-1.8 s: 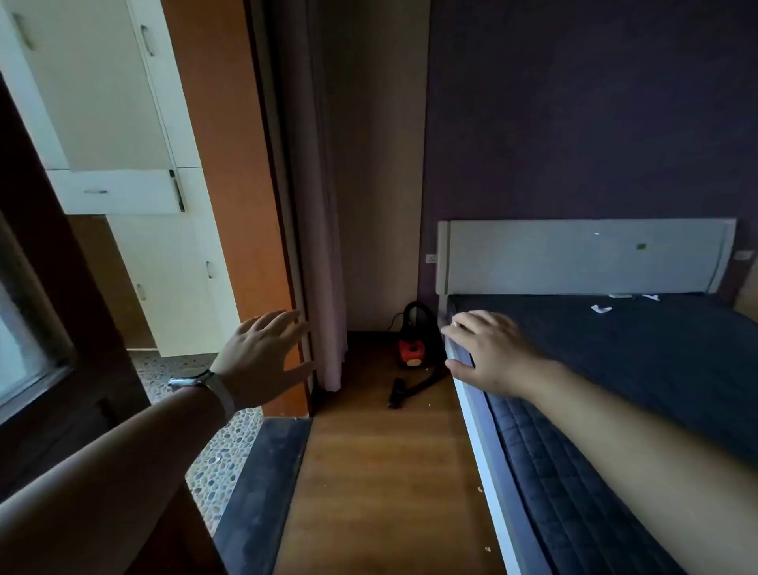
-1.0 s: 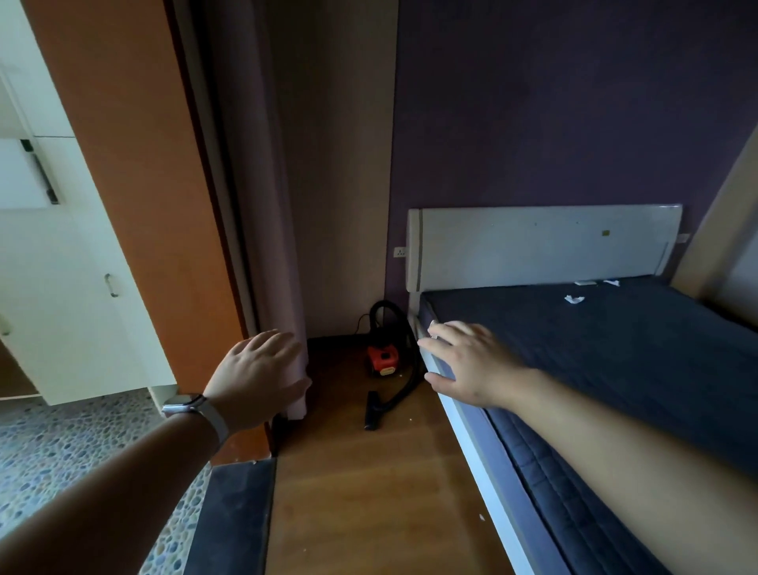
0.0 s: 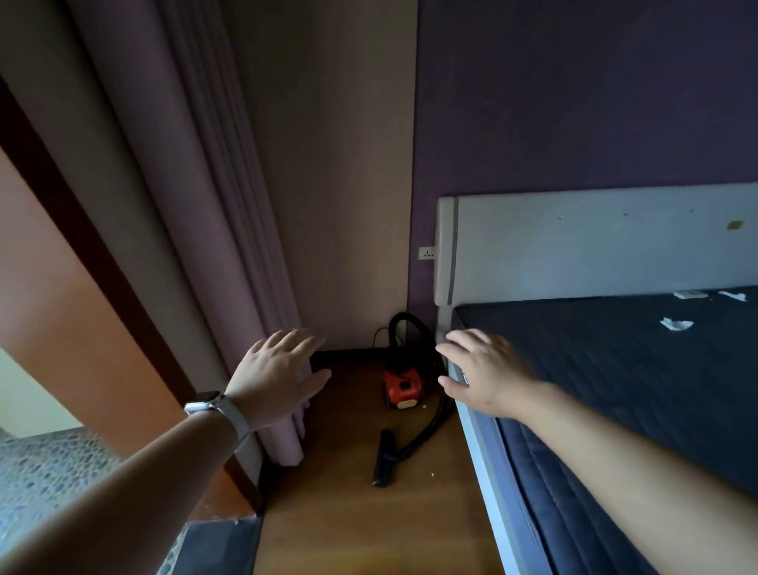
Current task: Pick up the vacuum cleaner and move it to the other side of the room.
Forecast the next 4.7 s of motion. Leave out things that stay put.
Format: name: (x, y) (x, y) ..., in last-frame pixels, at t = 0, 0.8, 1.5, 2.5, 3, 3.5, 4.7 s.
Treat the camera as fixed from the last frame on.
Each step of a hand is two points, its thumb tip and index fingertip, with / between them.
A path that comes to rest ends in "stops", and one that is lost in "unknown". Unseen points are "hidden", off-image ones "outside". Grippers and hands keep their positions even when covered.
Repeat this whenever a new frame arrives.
black ribbed vacuum hose with nozzle: (431, 347) (431, 347) (431, 347) (431, 347) (430, 347) (426, 340) (428, 330)
left hand: (327, 372)/(317, 340) (345, 270)/(347, 264) (396, 270)/(390, 269) (393, 370)/(391, 359) (394, 360)/(389, 362) (399, 350)/(394, 352) (406, 346)/(395, 350)
right hand: (439, 375)/(436, 343) (406, 279)/(418, 277) (436, 279)/(438, 274) (426, 356)/(436, 345) (429, 360)/(435, 358) (425, 355)/(430, 357) (427, 346)/(432, 351)

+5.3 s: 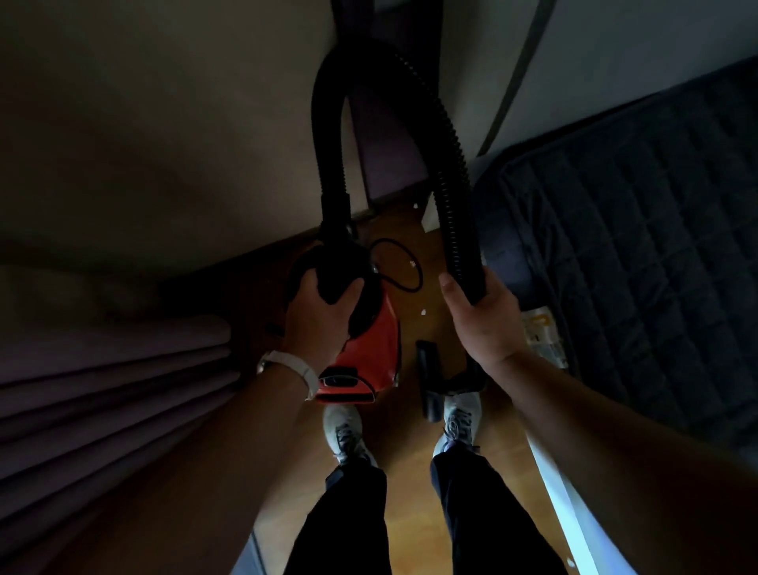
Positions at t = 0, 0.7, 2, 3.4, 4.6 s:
red and black vacuum cleaner: (353, 334) (372, 343) hidden hidden hidden
black power cord with plug: (295, 322) outside hidden hidden hidden
left hand: (363, 277)/(343, 271) (522, 10)/outside unknown

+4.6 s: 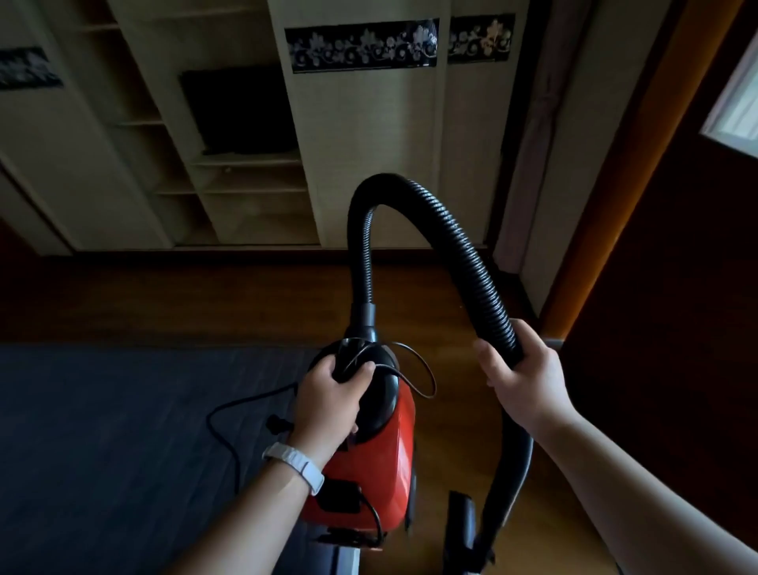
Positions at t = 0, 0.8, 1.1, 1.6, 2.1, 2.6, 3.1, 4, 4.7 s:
red and black vacuum cleaner: (365, 439) (415, 276) (397, 230) (373, 192) (367, 166) (336, 168) (279, 162) (220, 151) (162, 164)
black ribbed vacuum hose with nozzle: (456, 249) (468, 160) (447, 134) (418, 111) (392, 101) (342, 103) (281, 100) (207, 100) (132, 106)
black power cord with plug: (278, 423) (361, 263) (354, 219) (339, 182) (336, 158) (306, 163) (250, 160) (195, 148) (135, 165)
left hand: (369, 363)/(361, 379) (413, 234)/(410, 243) (399, 199)/(396, 206) (378, 167)/(375, 172) (363, 148)/(361, 150) (326, 150)/(324, 155) (271, 145)/(268, 147) (206, 139)/(200, 141) (144, 153)/(140, 155)
right hand: (476, 345)/(486, 339) (485, 214)/(493, 208) (458, 184)/(464, 179) (428, 149)/(432, 147) (404, 127)/(407, 131) (359, 127)/(360, 121) (299, 122)/(300, 121) (225, 117)/(232, 119) (153, 120)/(154, 118)

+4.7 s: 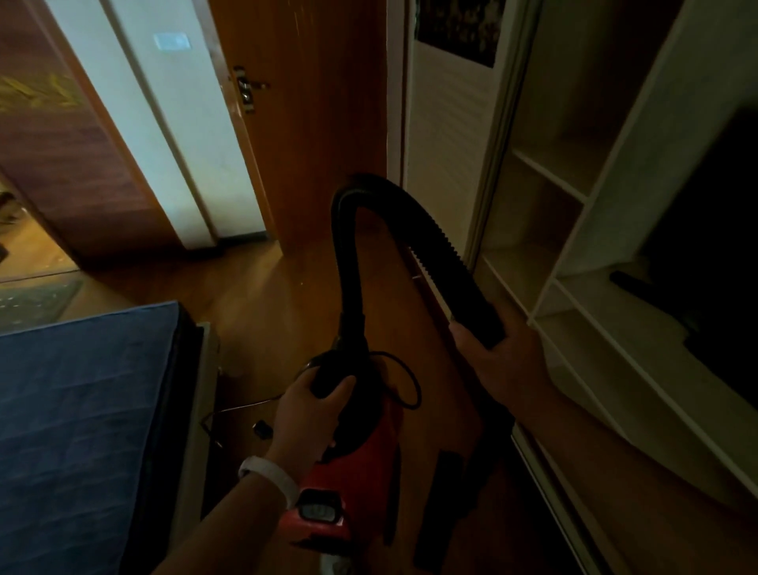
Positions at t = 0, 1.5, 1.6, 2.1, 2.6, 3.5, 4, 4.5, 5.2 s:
red and black vacuum cleaner: (349, 448) (222, 213) (219, 209) (159, 180) (129, 173) (86, 143) (5, 149) outside outside
black ribbed vacuum hose with nozzle: (436, 251) (227, 98) (221, 99) (170, 84) (130, 86) (64, 78) outside outside outside
black power cord with plug: (262, 429) (171, 211) (168, 208) (116, 177) (85, 171) (49, 141) outside outside outside
left hand: (351, 377)/(343, 369) (211, 182)/(206, 184) (206, 181)/(202, 183) (157, 154)/(155, 158) (118, 149)/(119, 154) (66, 128)/(64, 129) outside outside outside
right hand: (451, 322)/(461, 318) (251, 130)/(258, 133) (243, 128)/(251, 133) (191, 117)/(195, 117) (149, 111)/(153, 108) (93, 99)/(100, 98) (11, 98)/(19, 99) outside outside

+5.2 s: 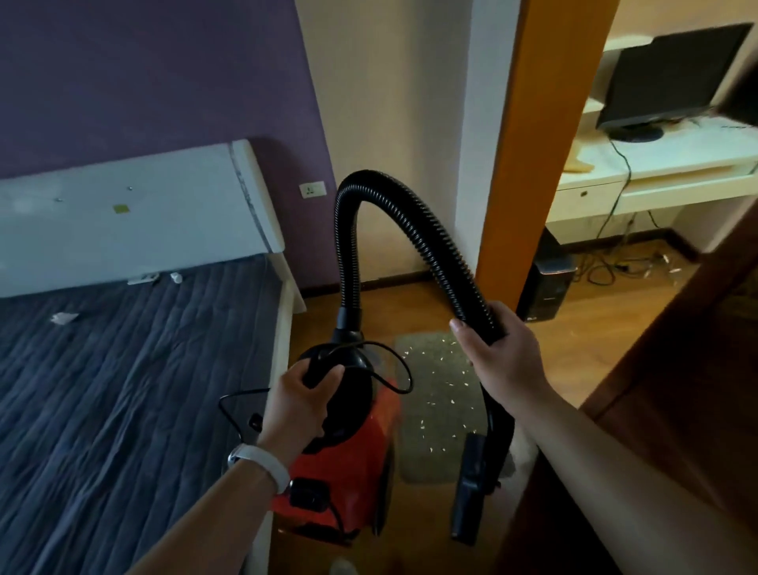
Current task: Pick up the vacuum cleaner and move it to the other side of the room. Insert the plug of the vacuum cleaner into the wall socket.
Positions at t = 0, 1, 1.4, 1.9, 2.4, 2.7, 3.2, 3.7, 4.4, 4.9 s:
red and black vacuum cleaner: (340, 439) (263, 293) (294, 251) (332, 224) (347, 236) (354, 263) (361, 294) (367, 303) (374, 312) (372, 311)
black ribbed vacuum hose with nozzle: (438, 249) (285, 143) (337, 125) (382, 118) (399, 163) (401, 206) (392, 252) (394, 274) stops
black power cord with plug: (257, 422) (200, 248) (254, 200) (304, 172) (335, 188) (344, 222) (350, 261) (356, 273) (364, 274) (370, 274)
left hand: (340, 367)/(334, 381) (255, 226)/(254, 231) (298, 190)/(298, 195) (341, 171)/(340, 174) (363, 195)/(362, 201) (368, 229)/(368, 235) (369, 269)/(371, 273) (376, 284)/(376, 285) (381, 291)/(383, 291) (375, 276)/(366, 277)
right hand: (451, 324)/(462, 323) (304, 190)/(311, 188) (343, 167)/(348, 167) (380, 157)/(384, 154) (385, 194)/(387, 195) (383, 232)/(383, 235) (384, 271)/(384, 275) (386, 294)/(389, 296) (387, 292)/(393, 298) (389, 286)/(400, 289)

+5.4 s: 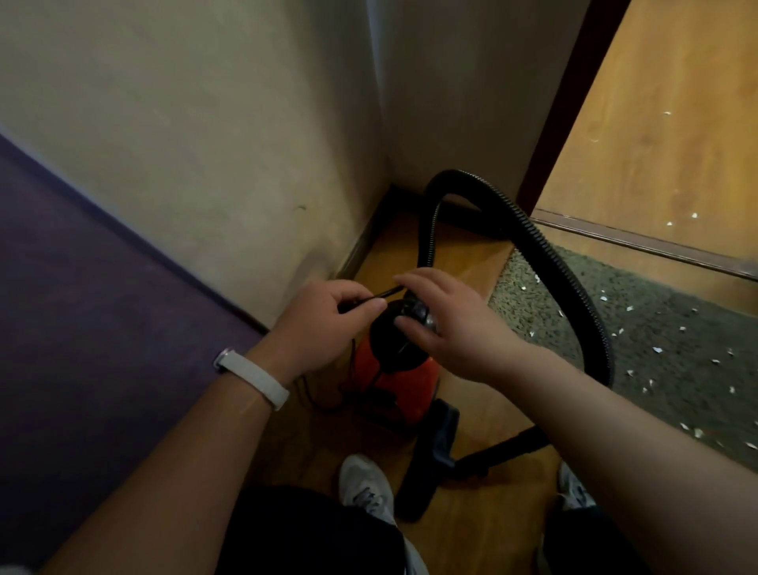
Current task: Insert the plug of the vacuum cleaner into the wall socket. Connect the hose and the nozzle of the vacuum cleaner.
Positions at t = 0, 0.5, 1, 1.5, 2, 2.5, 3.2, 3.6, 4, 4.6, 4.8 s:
black power cord with plug: (349, 305) (322, 319) (259, 287) (124, 252) outside outside outside outside outside hidden hidden
left hand: (382, 300)/(381, 317) (355, 312)/(327, 341) (270, 277)/(267, 263) (122, 248)/(153, 238) outside outside outside outside/(5, 305) (322, 359)/(323, 331) (564, 304)/(568, 273) (561, 311)/(576, 281)
right hand: (398, 320)/(395, 277) (441, 312)/(455, 325) (434, 288)/(444, 315) (329, 345)/(362, 371) (164, 336)/(203, 346) (136, 303)/(178, 324) (129, 299)/(188, 321) (145, 295)/(180, 320) (349, 318)/(351, 280) (562, 338)/(578, 312) (567, 330)/(573, 310)

